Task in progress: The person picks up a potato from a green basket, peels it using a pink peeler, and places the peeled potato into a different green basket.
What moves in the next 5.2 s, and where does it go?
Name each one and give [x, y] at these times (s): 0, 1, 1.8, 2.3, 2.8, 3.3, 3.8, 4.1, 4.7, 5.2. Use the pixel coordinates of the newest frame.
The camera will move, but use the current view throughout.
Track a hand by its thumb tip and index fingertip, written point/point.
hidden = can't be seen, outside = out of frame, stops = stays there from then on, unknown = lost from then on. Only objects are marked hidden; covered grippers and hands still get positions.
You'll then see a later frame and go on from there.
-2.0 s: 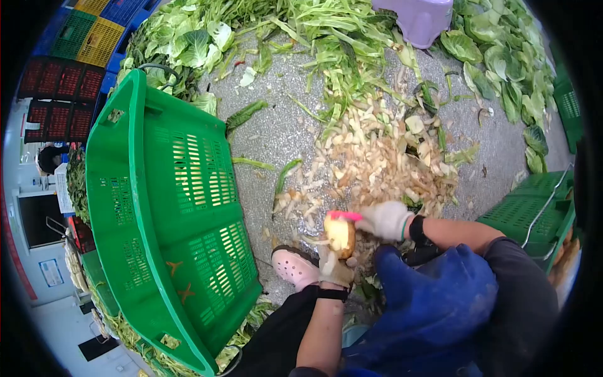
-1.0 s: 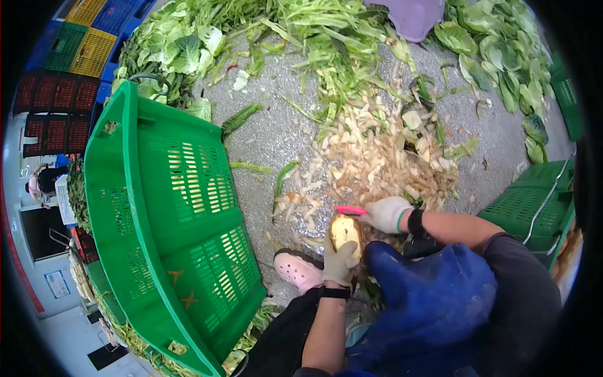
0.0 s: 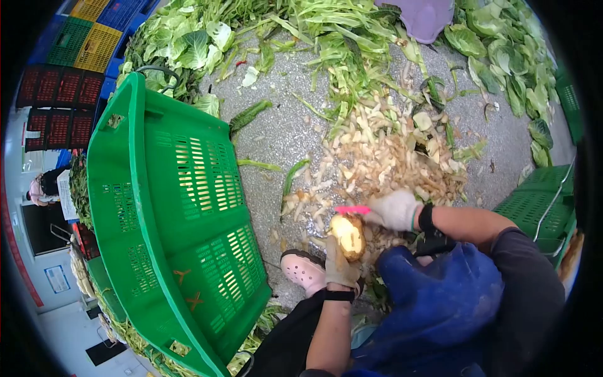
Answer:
pink peeler: [353, 209] [355, 221] [354, 240] [359, 207] [351, 213] [348, 225] [345, 238] [347, 225] [343, 230] [351, 216]
left hand: [332, 232]/[345, 224] [348, 239]/[357, 228] [329, 236]/[347, 224] [335, 235]/[348, 224] [326, 238]/[342, 229] [360, 254]/[349, 238] [335, 236]/[345, 227] [321, 234]/[341, 228] [324, 234]/[344, 228] [326, 237]/[347, 231]
right hand: [365, 223]/[376, 217] [368, 228]/[374, 224] [366, 237]/[374, 230] [371, 222]/[379, 215] [362, 232]/[374, 227] [361, 233]/[371, 228] [361, 236]/[366, 229] [361, 230]/[371, 226] [357, 237]/[365, 230] [362, 231]/[370, 224]

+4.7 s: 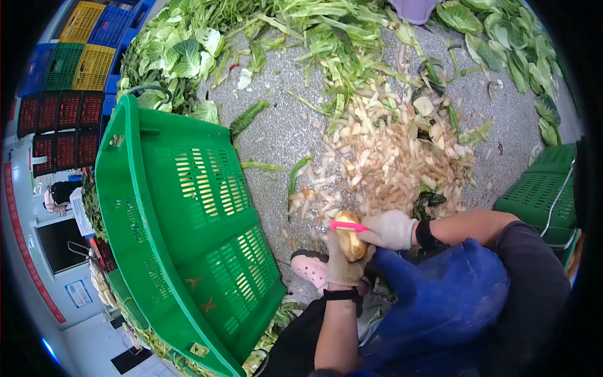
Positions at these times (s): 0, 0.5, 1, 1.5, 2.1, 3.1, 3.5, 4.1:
pink peeler: [349, 226] [356, 211] [356, 209] [360, 202] [360, 202] [355, 227] [359, 207] [355, 215]
left hand: [329, 231]/[351, 223] [332, 234]/[353, 227] [339, 234]/[358, 229] [331, 234]/[355, 226] [331, 232]/[355, 225] [365, 246]/[344, 231] [357, 242]/[353, 228] [321, 237]/[341, 222]
right hand: [363, 232]/[371, 224] [368, 225]/[377, 218] [370, 221]/[381, 215] [370, 217]/[381, 212] [368, 222]/[379, 216] [367, 234]/[376, 223] [371, 219]/[380, 215] [368, 226]/[379, 222]

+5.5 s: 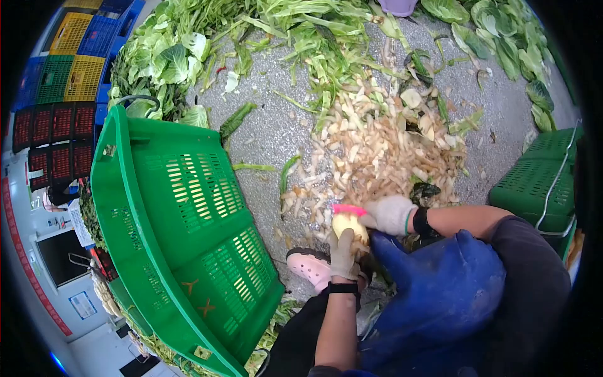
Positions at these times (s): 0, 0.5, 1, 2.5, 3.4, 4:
potato: [350, 230] [348, 224] [346, 225] [353, 226] [361, 224] [358, 222]
pink peeler: [350, 209] [346, 220] [354, 206] [360, 210] [369, 203] [371, 203]
left hand: [351, 231]/[350, 226] [364, 229]/[340, 219] [363, 228]/[344, 217] [365, 233]/[338, 220] [367, 237]/[347, 223] [366, 234]/[342, 220]
right hand: [364, 220]/[372, 211] [363, 220]/[374, 216] [367, 217]/[378, 215] [372, 223]/[379, 216] [374, 222]/[387, 214] [379, 215]/[389, 211]

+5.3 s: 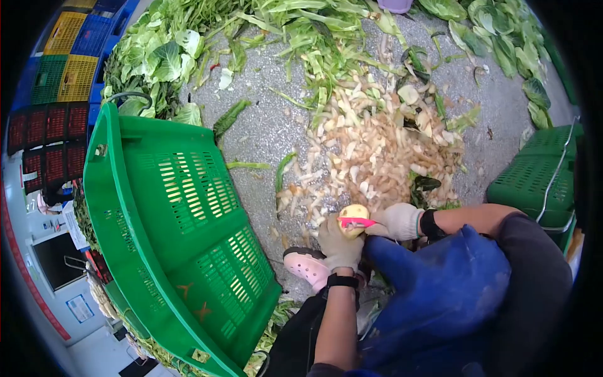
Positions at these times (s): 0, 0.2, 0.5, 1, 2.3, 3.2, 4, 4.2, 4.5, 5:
potato: [353, 221] [353, 219] [353, 220] [352, 223] [344, 229] [343, 236] [344, 241] [336, 232] [356, 210] [346, 215]
pink peeler: [357, 222] [353, 219] [363, 201] [361, 209] [349, 206] [353, 198] [360, 203] [362, 182] [364, 160] [352, 198]
left hand: [359, 231]/[339, 218] [360, 229]/[336, 216] [360, 229]/[338, 215] [358, 232]/[339, 219] [342, 233]/[338, 213] [316, 229]/[343, 212] [330, 233]/[344, 222] [322, 238]/[335, 216] [329, 219]/[335, 198] [359, 222]/[337, 209]
right hand: [367, 229]/[376, 226] [367, 225]/[376, 220] [373, 211]/[383, 208] [374, 219]/[381, 215] [365, 214]/[367, 206] [366, 212]/[375, 205] [372, 214]/[379, 206] [370, 202]/[372, 213] [368, 185]/[357, 193] [369, 201]/[375, 194]

